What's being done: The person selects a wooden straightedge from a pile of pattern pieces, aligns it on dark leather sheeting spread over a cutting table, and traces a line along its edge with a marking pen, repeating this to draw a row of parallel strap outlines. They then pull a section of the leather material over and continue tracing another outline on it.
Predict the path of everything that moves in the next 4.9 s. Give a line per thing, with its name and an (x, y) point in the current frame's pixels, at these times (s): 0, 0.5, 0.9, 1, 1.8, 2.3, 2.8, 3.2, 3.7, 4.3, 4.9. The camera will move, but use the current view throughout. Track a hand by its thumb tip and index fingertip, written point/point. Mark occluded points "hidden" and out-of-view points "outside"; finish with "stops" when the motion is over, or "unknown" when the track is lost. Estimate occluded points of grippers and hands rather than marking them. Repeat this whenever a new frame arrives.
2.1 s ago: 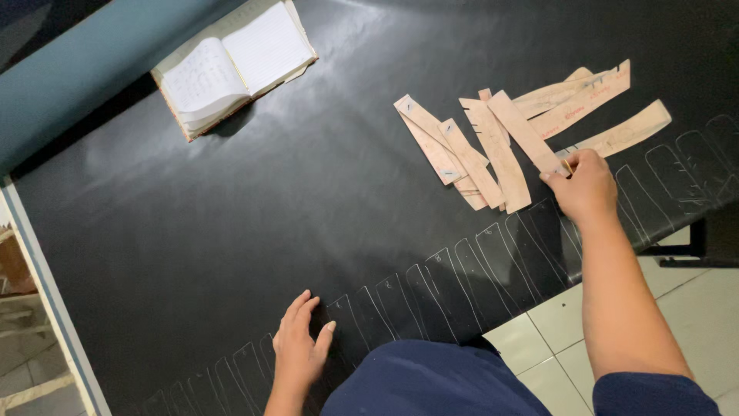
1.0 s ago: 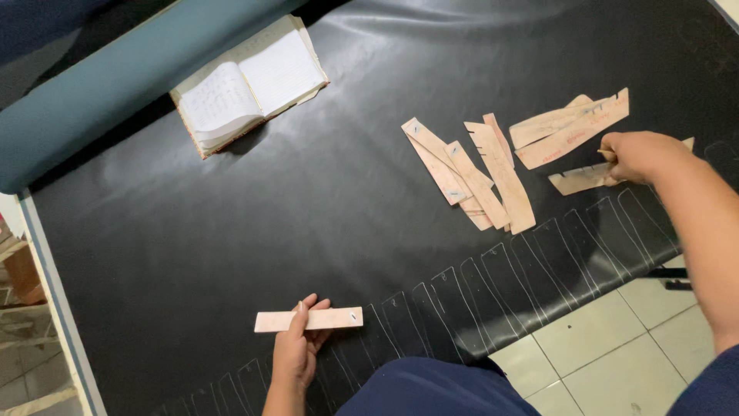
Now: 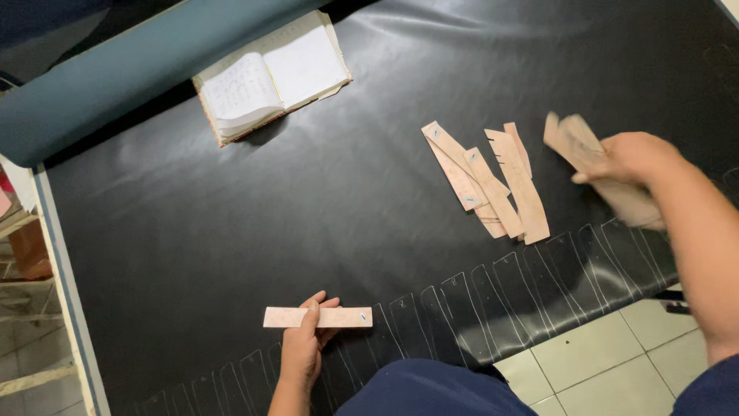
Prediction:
straight tan pattern strip: (318, 317) (321, 315) (323, 315) (323, 315) (330, 319) (335, 322) (341, 325) (289, 296) (293, 295) (300, 294) (301, 294)
bunch of tan pattern pieces: (572, 171) (512, 181) (522, 174) (514, 170) (449, 166) (433, 146) (314, 56) (312, 68) stops
thin gold marking pen: (559, 141) (533, 154) hidden hidden hidden (455, 138) (355, 65) (287, 129) (293, 145) (289, 143) (281, 135)
left hand: (311, 303)/(324, 293) (314, 301)/(327, 292) (316, 302)/(328, 291) (316, 301)/(329, 291) (322, 303)/(334, 293) (325, 307)/(337, 296) (332, 310)/(343, 298) (281, 280)/(287, 275) (284, 280)/(279, 280) (291, 277)/(290, 284) (293, 278)/(290, 286)
right hand: (568, 186)/(590, 166) (507, 184)/(534, 161) (518, 171)/(540, 150) (505, 170)/(522, 153) (463, 198)/(477, 172) (431, 154)/(442, 143) (325, 71)/(343, 62) (280, 144)/(272, 104) (286, 152)/(281, 128) (280, 149)/(273, 119) (276, 144)/(273, 123)

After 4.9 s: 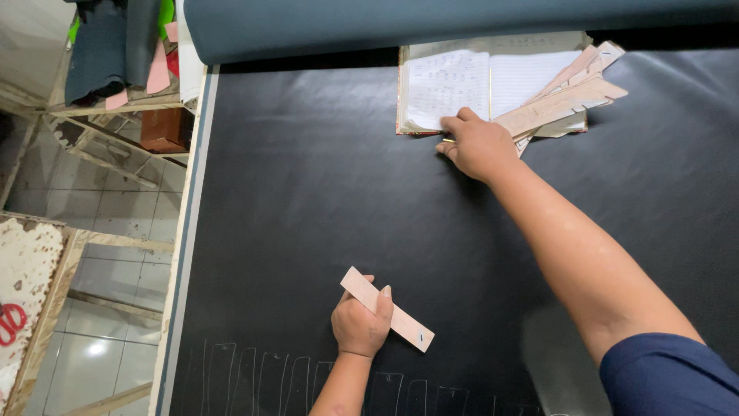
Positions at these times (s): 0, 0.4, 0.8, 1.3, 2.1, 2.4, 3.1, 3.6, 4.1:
thin gold marking pen: (448, 140) (444, 143) (443, 142) (442, 143) (441, 141) (441, 141) (443, 140) (438, 266) (431, 314)
right hand: (438, 148)/(445, 123) (430, 150)/(442, 109) (428, 150)/(449, 107) (428, 150)/(445, 109) (427, 150)/(445, 106) (427, 150)/(445, 106) (430, 150)/(450, 108) (433, 277)/(440, 255) (412, 344)/(424, 285)

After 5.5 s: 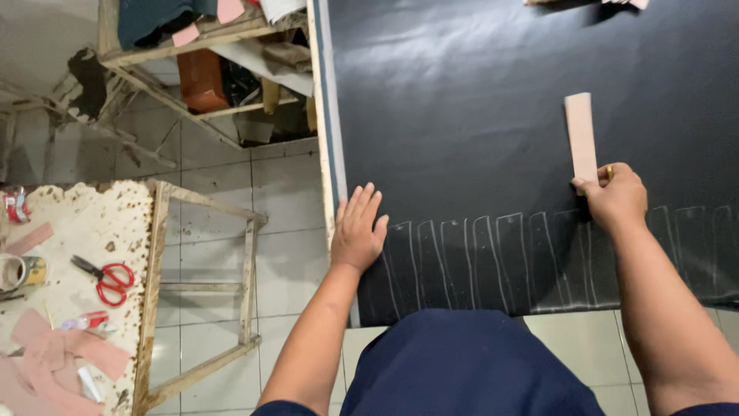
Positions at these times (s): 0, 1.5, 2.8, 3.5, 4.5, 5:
straight tan pattern strip: (582, 143) (375, 172) (376, 170) (379, 169) stops
thin gold marking pen: (608, 172) (402, 194) (401, 195) (395, 169) (366, 181) (357, 118)
left hand: (384, 218)/(377, 192) (369, 200)/(370, 181) (375, 201)/(370, 179) (386, 196)/(388, 184) (429, 215)/(421, 195) (391, 176)/(376, 164)
right hand: (573, 173)/(594, 171) (387, 207)/(386, 175) (390, 206)/(388, 174) (385, 176)/(389, 166) (361, 180)/(362, 184) (343, 112)/(347, 112)

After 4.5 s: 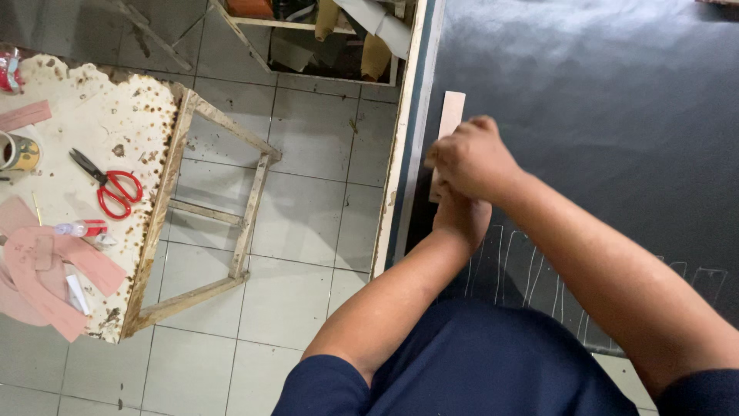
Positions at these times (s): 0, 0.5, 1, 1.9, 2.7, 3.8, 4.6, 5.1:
straight tan pattern strip: (446, 141) (446, 143) (446, 149) (446, 147) (465, 152) stops
thin gold marking pen: (432, 157) (449, 82) (471, 92) (452, 205) (479, 190) hidden (488, 97) (486, 95)
left hand: (476, 208)/(472, 184) (455, 158)/(439, 137) (439, 176)/(448, 157) (432, 188)/(444, 161) (450, 195)/(462, 139) (446, 195)/(456, 148) (447, 196)/(460, 156) (448, 197)/(460, 158)
right hand: (428, 156)/(426, 159) (436, 70)/(438, 72) (464, 77)/(464, 75) (452, 211)/(451, 207) (464, 210)/(475, 172) (460, 210)/(470, 171) (498, 88)/(492, 86) (492, 86)/(493, 85)

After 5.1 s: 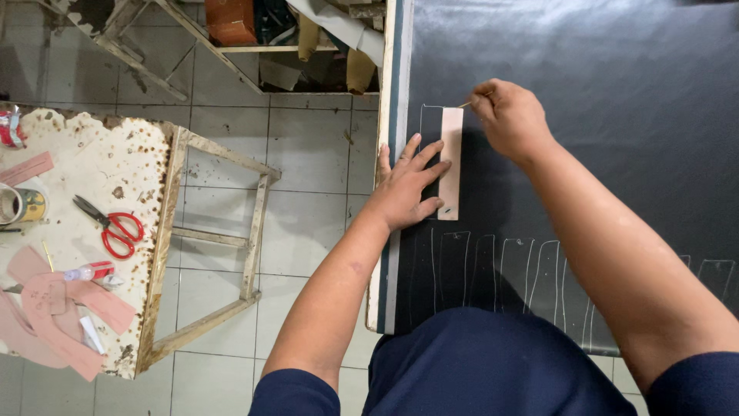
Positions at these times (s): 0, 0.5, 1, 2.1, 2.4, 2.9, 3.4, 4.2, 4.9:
straight tan pattern strip: (450, 163) (451, 161) (449, 160) (469, 162) stops
thin gold marking pen: (468, 103) (467, 185) (466, 218) hidden hidden hidden hidden (481, 103) (485, 179)
left hand: (441, 207)/(450, 166) (441, 204)/(450, 164) (440, 202)/(448, 162) (456, 202)/(462, 150) (456, 203)/(464, 152) (456, 205)/(463, 164) stops
right hand: (472, 93)/(474, 91) (471, 187)/(471, 181) (472, 222)/(470, 216) (472, 221)/(480, 190) (471, 221)/(480, 189) (470, 221)/(477, 190) (473, 222)/(478, 192) (481, 88)/(475, 89) (488, 180)/(489, 175)

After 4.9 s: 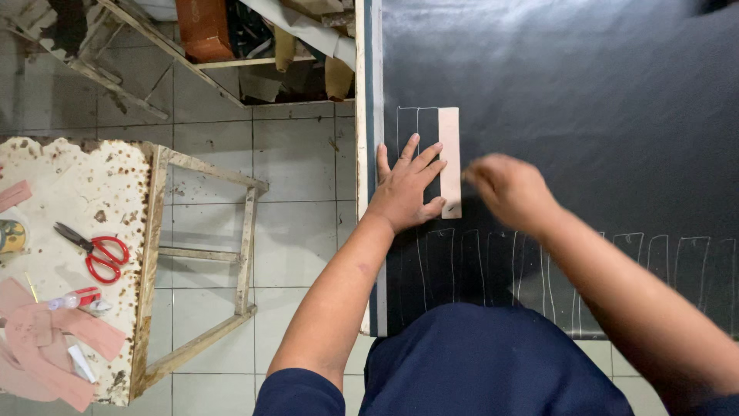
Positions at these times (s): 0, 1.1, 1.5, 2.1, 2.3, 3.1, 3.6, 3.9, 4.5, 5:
straight tan pattern strip: (450, 163) (450, 161) (481, 170) (467, 166) stops
thin gold marking pen: (466, 176) (501, 171) (512, 169) (486, 182) (484, 183) hidden hidden (489, 164) (479, 100) (482, 123)
left hand: (443, 204)/(445, 164) (430, 193)/(424, 159) (431, 188)/(417, 155) (430, 190)/(431, 154) (451, 192)/(454, 153) (453, 188)/(458, 152) (457, 199)/(458, 155) (457, 201)/(462, 164) stops
right hand: (470, 177)/(470, 172) (463, 175)/(439, 159) (499, 192)/(518, 162) (471, 188)/(484, 179) (466, 189)/(479, 175) (471, 223)/(474, 169) (471, 224)/(473, 171) (482, 176)/(481, 162) (474, 95)/(470, 97) (484, 125)/(486, 120)

